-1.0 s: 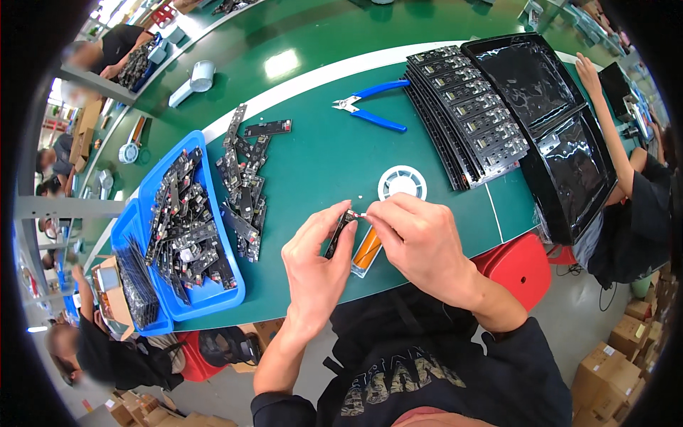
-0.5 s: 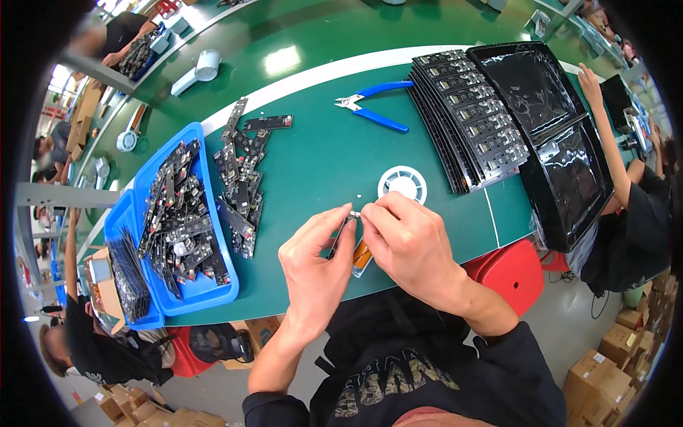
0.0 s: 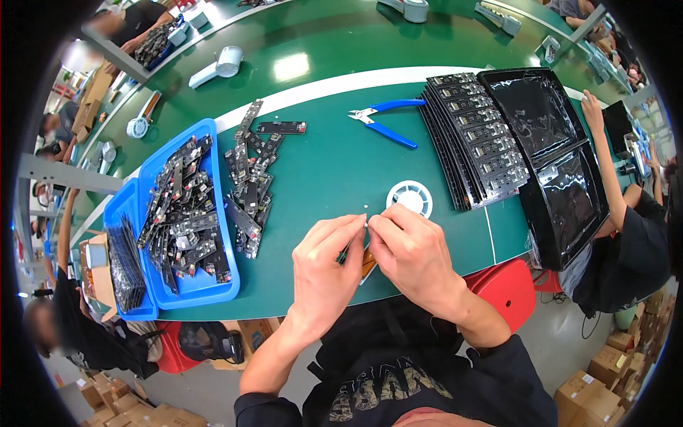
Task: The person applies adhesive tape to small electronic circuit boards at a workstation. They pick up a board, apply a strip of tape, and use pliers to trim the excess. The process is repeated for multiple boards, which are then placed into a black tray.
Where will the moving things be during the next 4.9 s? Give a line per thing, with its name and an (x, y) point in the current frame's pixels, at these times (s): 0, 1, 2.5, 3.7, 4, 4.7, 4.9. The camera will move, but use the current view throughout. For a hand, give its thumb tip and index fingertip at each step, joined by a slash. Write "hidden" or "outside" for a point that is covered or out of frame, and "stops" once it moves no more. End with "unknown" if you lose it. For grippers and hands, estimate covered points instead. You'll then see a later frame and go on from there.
small black circuit board: (346, 246) (341, 242) (347, 246) (354, 251) (370, 245) (366, 247) (370, 243)
left hand: (358, 232)/(362, 217) (357, 226)/(359, 213) (367, 242)/(360, 214) (378, 244)/(370, 222) (384, 246)/(373, 222) (369, 267)/(367, 251) (368, 267)/(368, 252)
right hand: (374, 237)/(377, 226) (387, 226)/(389, 220) (410, 251)/(401, 231) (408, 260)/(410, 250) (414, 246)/(410, 229) (404, 240)/(394, 226) (426, 223)/(416, 211)

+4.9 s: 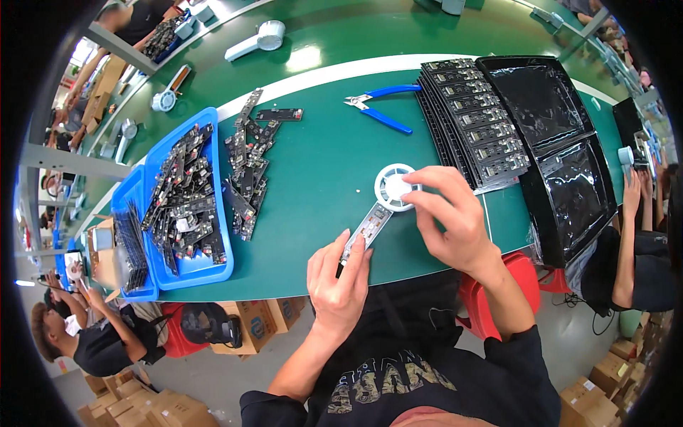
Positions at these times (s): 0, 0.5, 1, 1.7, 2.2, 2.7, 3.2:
small black circuit board: (367, 230) (369, 221) (300, 114) (365, 19) (387, 14) stops
pale blue handheld fan housing with open handle: (382, 208) (382, 203) (324, 91) (376, 11) (396, 7) stops
pale blue handheld fan housing: (259, 39) (259, 39) (259, 39) (259, 39) (259, 39) (259, 39) (281, 39)
left hand: (361, 253)/(359, 237) (364, 249)/(358, 233) (299, 141)/(287, 120) (371, 19)/(363, 11) (382, 16)/(383, 4) (247, 57)/(255, 37) (269, 56)/(260, 41)
right hand: (419, 209)/(407, 195) (399, 217)/(382, 193) (331, 291)/(333, 283) (299, 336)/(298, 330) (309, 329)/(311, 321) (292, 327)/(299, 314) (292, 325)/(297, 313)

